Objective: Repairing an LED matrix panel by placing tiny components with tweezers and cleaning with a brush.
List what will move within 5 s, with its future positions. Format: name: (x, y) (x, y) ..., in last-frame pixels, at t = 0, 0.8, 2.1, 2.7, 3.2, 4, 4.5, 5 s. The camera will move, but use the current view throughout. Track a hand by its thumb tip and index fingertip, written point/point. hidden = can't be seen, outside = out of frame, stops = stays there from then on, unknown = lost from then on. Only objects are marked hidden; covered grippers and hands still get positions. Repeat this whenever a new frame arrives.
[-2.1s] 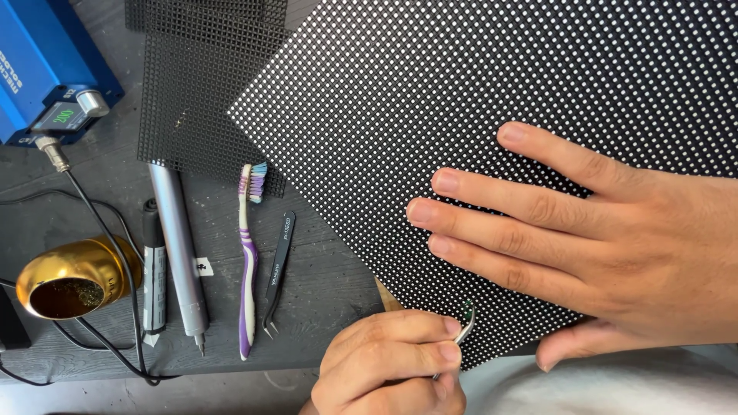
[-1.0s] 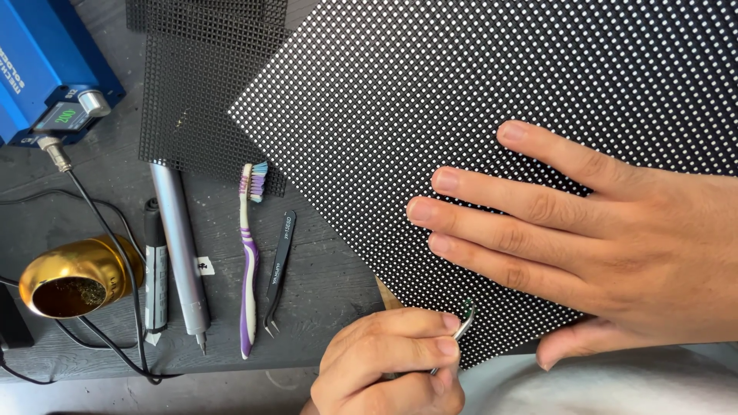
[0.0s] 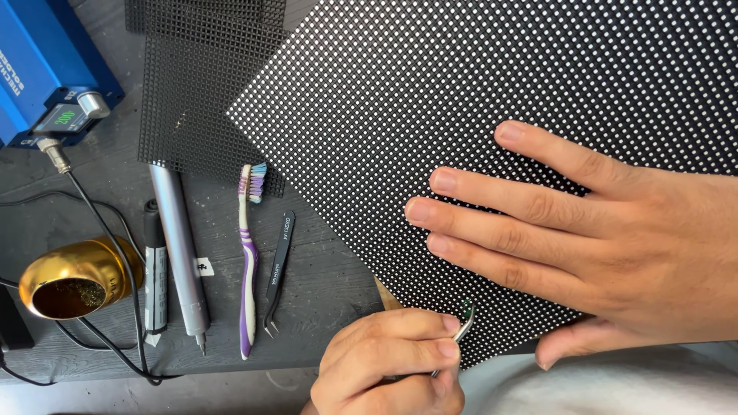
silver curved tweezers: (443, 360) (444, 359) (443, 362) (348, 301) (389, 190) (391, 180) stops
silver pen-shaped rotary tool: (179, 254) (179, 254) (179, 254) (179, 254) (179, 254) (179, 254) (143, 301) outside
square LED matrix panel: (519, 133) (519, 133) (519, 133) (525, 147) (501, 177) (513, 100) stops
left hand: (460, 352)/(444, 379) (458, 352)/(442, 380) (459, 375)/(438, 397) outside outside outside (158, 340)/(117, 350) unknown
right hand: (527, 370)/(430, 234) (529, 370)/(433, 234) (535, 380)/(436, 234) outside/(390, 345) outside outside outside outside

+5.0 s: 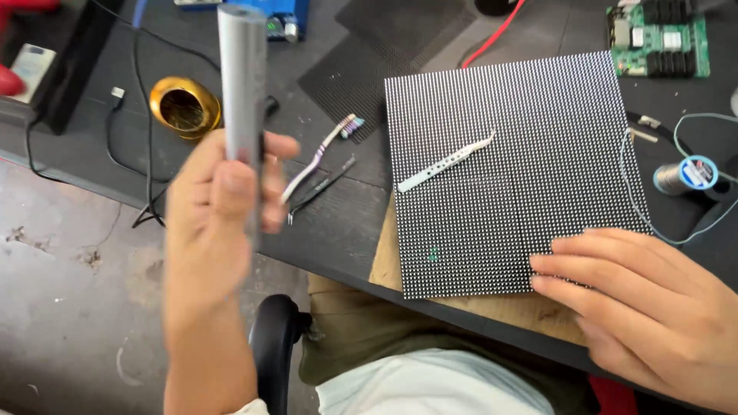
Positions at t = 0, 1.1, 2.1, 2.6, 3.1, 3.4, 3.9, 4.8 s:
silver pen-shaped rotary tool: (244, 127) (398, 250) (435, 278) (446, 270) (449, 264) (450, 259) (451, 252) (416, 221)
left hand: (236, 166)/(286, 151) (429, 239)/(429, 208) (480, 255)/(460, 251) (492, 265)/(474, 244) (498, 266)/(477, 240) (495, 267)/(476, 238) (491, 262)/(477, 238) (439, 241)/(441, 213)
right hand: (576, 307)/(535, 280) (465, 284)/(456, 208) (473, 279)/(467, 207) (478, 285)/(469, 210) (475, 289)/(470, 211) (474, 291)/(469, 211) (477, 294)/(470, 212) (491, 272)/(476, 220)

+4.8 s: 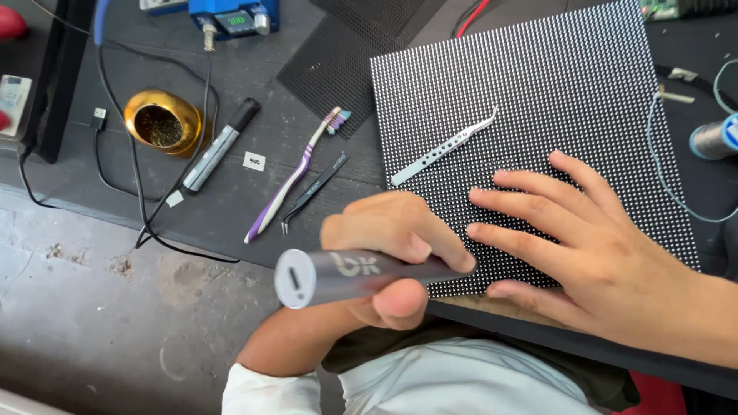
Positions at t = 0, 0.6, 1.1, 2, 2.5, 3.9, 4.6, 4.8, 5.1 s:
silver curved tweezers: (446, 148) (446, 148) (446, 148) (445, 157) (449, 154) (496, 253) (416, 300) (417, 284) (408, 284)
silver pen-shaped rotary tool: (381, 272) (206, 141) (244, 161) (238, 173) stops
left hand: (405, 303)/(415, 252) (223, 158)/(219, 132) (272, 146)/(249, 147) (411, 200)/(413, 166) (433, 188)/(438, 166) (477, 289)/(492, 269) (418, 311)/(414, 276) (418, 284)/(418, 287) (410, 283)/(400, 257)
right hand: (495, 289)/(473, 233) (599, 174)/(590, 174) outside outside outside (559, 274)/(530, 221) (483, 277)/(449, 248) (483, 261)/(445, 248) (469, 262)/(443, 247)

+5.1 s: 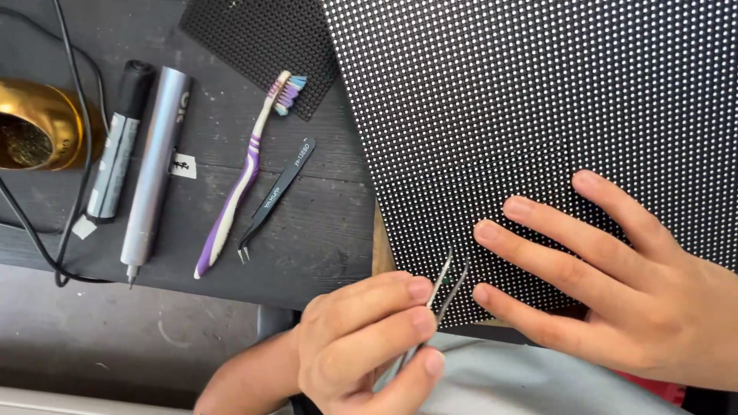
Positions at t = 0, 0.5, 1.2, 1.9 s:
silver curved tweezers: (424, 323) (436, 340) (437, 332) (437, 331)
left hand: (433, 348)/(417, 323) (431, 347)/(442, 327) (433, 332)/(439, 314) (441, 328)/(446, 309)
right hand: (519, 306)/(476, 286) (526, 296)/(472, 272) (514, 291)/(493, 262) (513, 300)/(494, 262)

